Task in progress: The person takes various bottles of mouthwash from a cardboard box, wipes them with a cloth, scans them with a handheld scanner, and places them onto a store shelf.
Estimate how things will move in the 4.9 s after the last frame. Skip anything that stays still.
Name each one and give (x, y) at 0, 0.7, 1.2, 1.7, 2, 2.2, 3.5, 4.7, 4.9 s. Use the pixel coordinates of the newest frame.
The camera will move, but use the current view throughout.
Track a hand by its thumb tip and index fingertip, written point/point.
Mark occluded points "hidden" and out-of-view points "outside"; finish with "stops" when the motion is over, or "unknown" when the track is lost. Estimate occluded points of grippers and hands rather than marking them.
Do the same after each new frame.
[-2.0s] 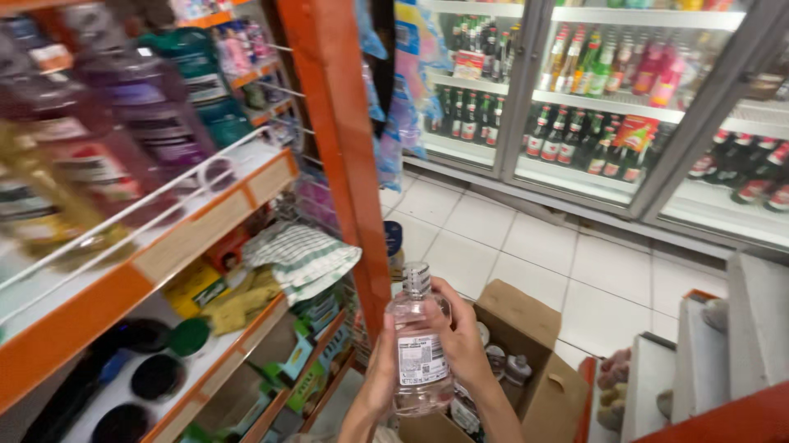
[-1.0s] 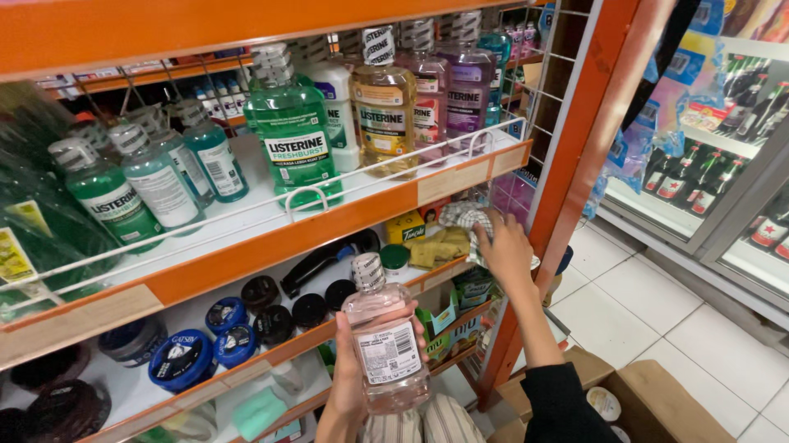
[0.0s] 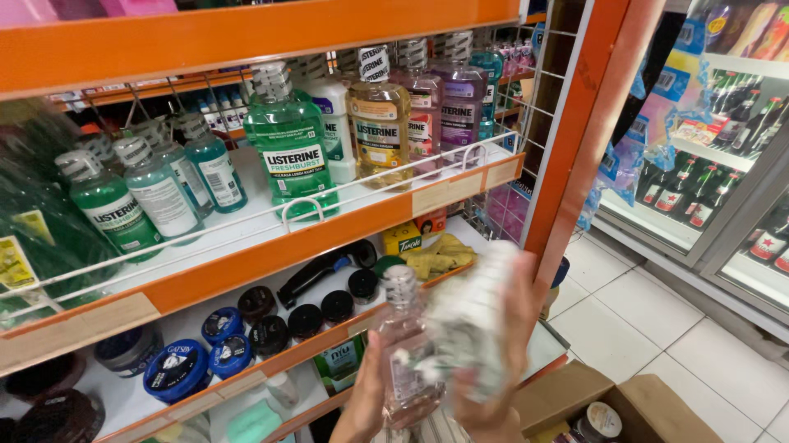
pale pink Listerine mouthwash bottle: (407, 354) (433, 313) (404, 323) (429, 337) (406, 342) (399, 338) (397, 338) (384, 345) (387, 348)
white and green checked cloth: (475, 320) (443, 330) (427, 373) (468, 378) (465, 371) (526, 336) (437, 366) (439, 401) (453, 401)
left hand: (371, 337)/(414, 330) (411, 345)/(430, 313) (361, 322)/(415, 290) (403, 331)/(406, 292) (393, 343)/(405, 292) (349, 350)/(392, 278) (337, 351)/(389, 297) (329, 321)/(379, 292) (329, 319)/(379, 286)
right hand: (467, 353)/(491, 280) (427, 350)/(441, 307) (421, 393)/(413, 373) (435, 400)/(451, 347) (463, 385)/(461, 340) (535, 340)/(538, 307) (396, 382)/(396, 377) (408, 414)/(409, 412) (423, 407)/(423, 410)

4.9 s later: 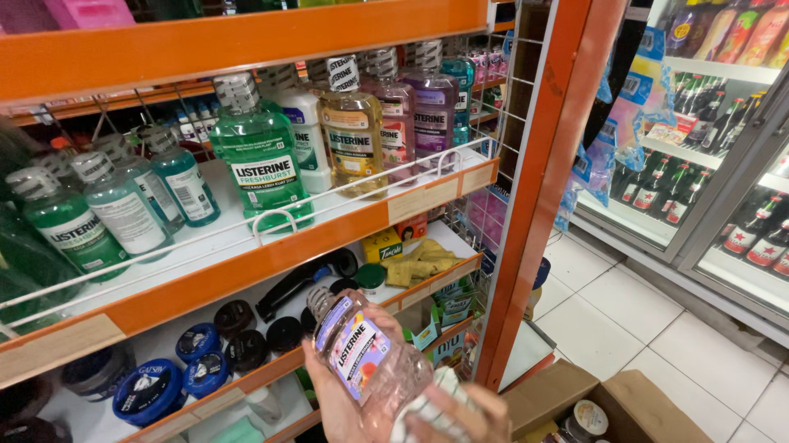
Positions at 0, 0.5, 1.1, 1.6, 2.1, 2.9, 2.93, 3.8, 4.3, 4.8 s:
pale pink Listerine mouthwash bottle: (367, 357) (423, 356) (478, 412) (378, 363) (336, 355) (411, 380) (415, 384) (274, 402) (291, 390) (282, 386)
white and green checked cloth: (434, 409) (435, 410) (537, 368) (443, 380) (423, 404) (460, 374) (467, 372) (471, 261) (443, 262) (443, 262)
black handheld barcode scanner: (303, 281) (303, 281) (303, 281) (303, 281) (303, 281) (303, 281) (303, 281) (303, 281) (313, 268) (268, 283)
left hand: (307, 330)/(358, 294) (397, 390)/(431, 326) (485, 442)/(481, 374) (364, 337)/(368, 317) (293, 372)/(317, 304) (408, 399)/(402, 350) (411, 395)/(408, 351) (187, 417)/(277, 334) (211, 382)/(310, 335) (203, 380)/(299, 330)
right hand: (405, 416)/(403, 419) (401, 386)/(418, 364) (524, 327)/(494, 342) (421, 396)/(417, 301) (421, 420)/(423, 369) (452, 397)/(445, 322) (459, 380)/(446, 315) (397, 247)/(413, 234) (290, 285)/(269, 265) (298, 269)/(277, 250)

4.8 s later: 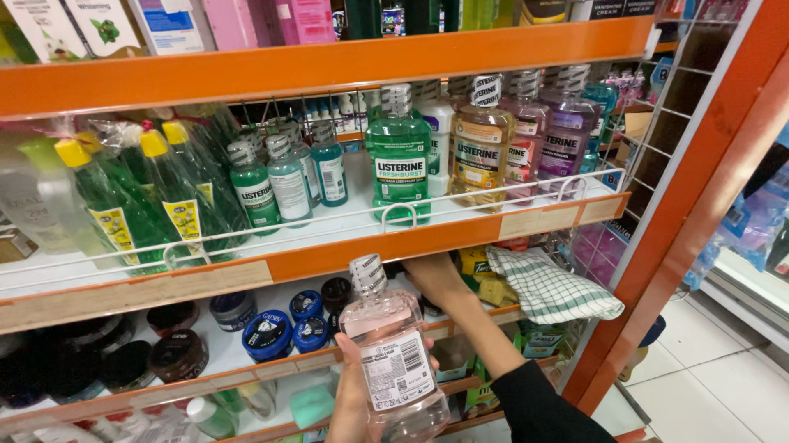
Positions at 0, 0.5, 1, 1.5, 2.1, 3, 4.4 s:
pale pink Listerine mouthwash bottle: (391, 362) (395, 365) (419, 367) (442, 374) (414, 344) (407, 347) (360, 369)
black handheld barcode scanner: (394, 269) (486, 335) (517, 361) (518, 387) (547, 438) (557, 436) (435, 278)
left hand: (335, 337)/(409, 318) (343, 334)/(416, 312) (366, 327)/(418, 298) (406, 335)/(452, 324) (407, 298)/(450, 315) (396, 301)/(443, 314) (334, 352)/(382, 330)
right hand: (407, 265)/(393, 245) (469, 345)/(477, 324) (517, 387)/(510, 336) (506, 416)/(491, 373) outside/(549, 417) outside/(546, 421) (435, 296)/(451, 261)

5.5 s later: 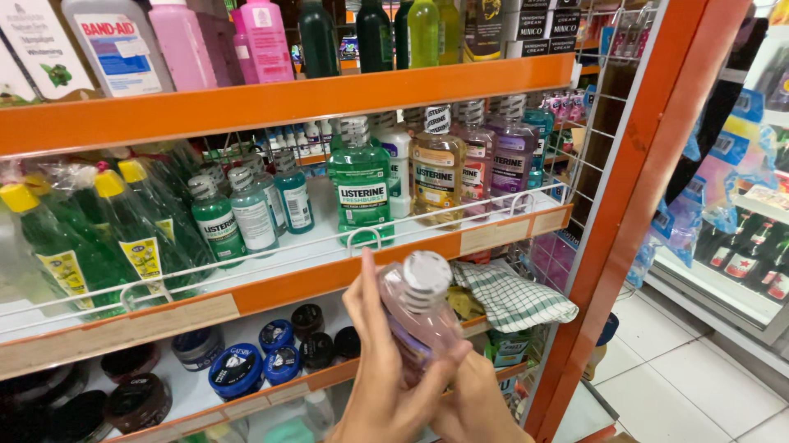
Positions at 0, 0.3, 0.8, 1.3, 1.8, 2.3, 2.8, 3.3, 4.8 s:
pale pink Listerine mouthwash bottle: (417, 317) (440, 330) (420, 338) (328, 210) (318, 190) (309, 190) (305, 185) (294, 186) (312, 174)
left hand: (460, 349)/(360, 260) (435, 364)/(400, 281) (367, 353)/(365, 302) (291, 234)/(270, 190) (334, 223)/(271, 159) (330, 203)/(279, 167) (326, 192)/(280, 164) (310, 187)/(267, 168) (327, 201)/(308, 203)
right hand: (420, 386)/(428, 321) (442, 372)/(448, 325) (404, 354)/(400, 308) (318, 234)/(332, 208) (315, 222)/(327, 202) (314, 226)/(329, 198) (324, 244)/(329, 199) (314, 240)/(316, 192) (366, 202)/(373, 181)

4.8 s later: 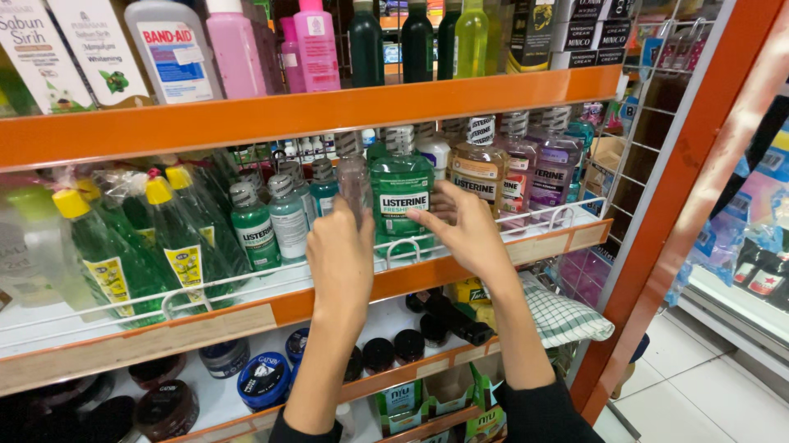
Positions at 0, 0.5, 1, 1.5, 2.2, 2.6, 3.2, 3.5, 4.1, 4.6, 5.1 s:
pale pink Listerine mouthwash bottle: (354, 185) (353, 183) (358, 181) (356, 183) (325, 198) stops
left hand: (369, 212)/(349, 213) (367, 208)/(350, 211) (372, 213)/(357, 226) (399, 219)/(366, 205) (433, 214)/(371, 194) (596, 296)/(579, 256) outside outside outside outside outside
right hand: (410, 214)/(415, 193) (412, 225)/(425, 198) (412, 223)/(425, 201) (411, 225)/(425, 201) (468, 249)/(469, 221) (765, 368)/outside outside outside outside outside outside

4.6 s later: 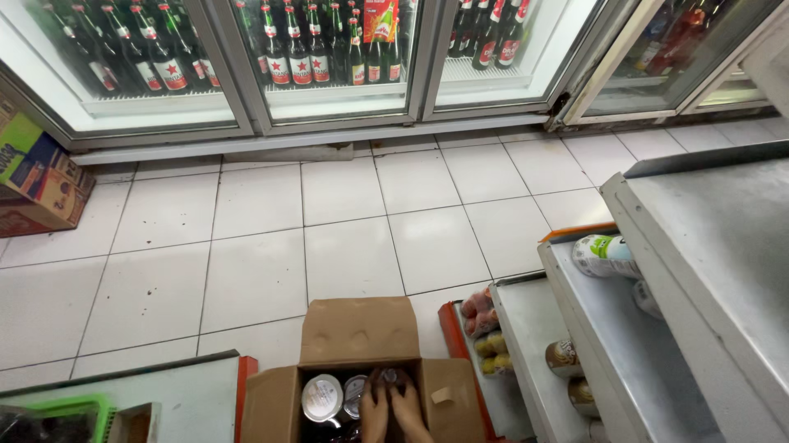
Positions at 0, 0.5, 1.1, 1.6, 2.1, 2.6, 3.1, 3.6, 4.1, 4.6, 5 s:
white Listerine mouthwash bottle: (390, 380) (393, 385) (390, 390) outside outside hidden hidden hidden hidden hidden hidden
left hand: (382, 367)/(379, 354) (389, 364)/(390, 356) (390, 372)/(387, 370) outside/(365, 435) outside unknown
right hand: (385, 368)/(393, 356) (380, 373)/(388, 355) (385, 383)/(394, 371) outside/(383, 422) unknown

